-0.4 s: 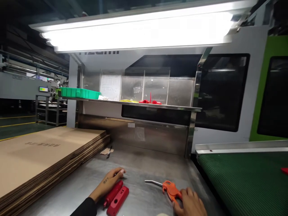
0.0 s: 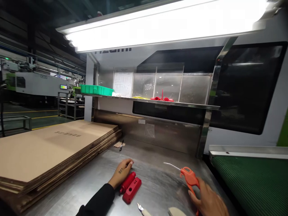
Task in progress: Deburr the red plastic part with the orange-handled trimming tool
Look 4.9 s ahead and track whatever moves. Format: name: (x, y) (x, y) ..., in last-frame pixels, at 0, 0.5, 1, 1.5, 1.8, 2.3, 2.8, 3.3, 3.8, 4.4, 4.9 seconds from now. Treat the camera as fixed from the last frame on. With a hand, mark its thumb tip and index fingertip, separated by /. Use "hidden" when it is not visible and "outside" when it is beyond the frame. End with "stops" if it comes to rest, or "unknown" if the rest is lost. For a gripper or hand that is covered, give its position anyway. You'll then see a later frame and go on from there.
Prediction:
orange air blow gun with metal nozzle: (190, 178) (186, 174) (188, 177) (212, 177) (212, 175) (215, 176) (210, 175) (191, 187) (203, 176) (208, 179) (209, 180)
left hand: (133, 162)/(133, 164) (126, 162)/(125, 160) stops
right hand: (193, 190)/(196, 183) (194, 189)/(194, 176) (194, 194)/(195, 180) (208, 187)/(220, 178) (211, 187)/(220, 176) (214, 187)/(221, 177) (214, 188)/(217, 176) (205, 198)/(191, 190) (211, 193)/(209, 189) (210, 192)/(214, 193) (210, 192)/(215, 193)

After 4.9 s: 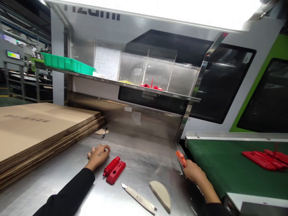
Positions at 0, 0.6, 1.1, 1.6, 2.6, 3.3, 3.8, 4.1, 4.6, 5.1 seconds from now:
orange air blow gun with metal nozzle: (181, 159) (180, 160) (179, 157) (174, 159) (170, 161) (171, 161) (160, 164) (156, 168) (158, 172) (158, 176)
left hand: (109, 150)/(108, 150) (110, 150)/(108, 150) (109, 150)/(108, 150) (109, 150)/(108, 150) (110, 151)/(108, 150) (110, 152)/(108, 151) (112, 144)/(113, 145) (134, 141)/(134, 144) (140, 160)/(139, 161) (142, 157)/(133, 164)
right hand: (182, 168)/(185, 168) (181, 167)/(185, 169) (177, 164)/(180, 168) (173, 170)/(172, 168) (170, 166)/(177, 167) (172, 166)/(177, 167) (168, 174)/(166, 172) (167, 180)/(163, 174) (168, 185)/(164, 181) (167, 187)/(168, 186)

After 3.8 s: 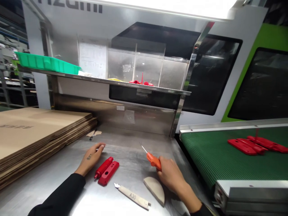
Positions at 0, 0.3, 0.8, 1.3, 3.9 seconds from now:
orange air blow gun with metal nozzle: (153, 161) (150, 165) (152, 168) (152, 172) (152, 175)
left hand: (104, 145)/(105, 146) (125, 140)/(127, 143) (133, 159)/(132, 159) (136, 155)/(127, 163) (134, 160)/(127, 163)
right hand: (162, 170)/(160, 167) (161, 175)/(156, 170) (162, 180)/(158, 176) (160, 182)/(162, 181) (161, 185)/(160, 182)

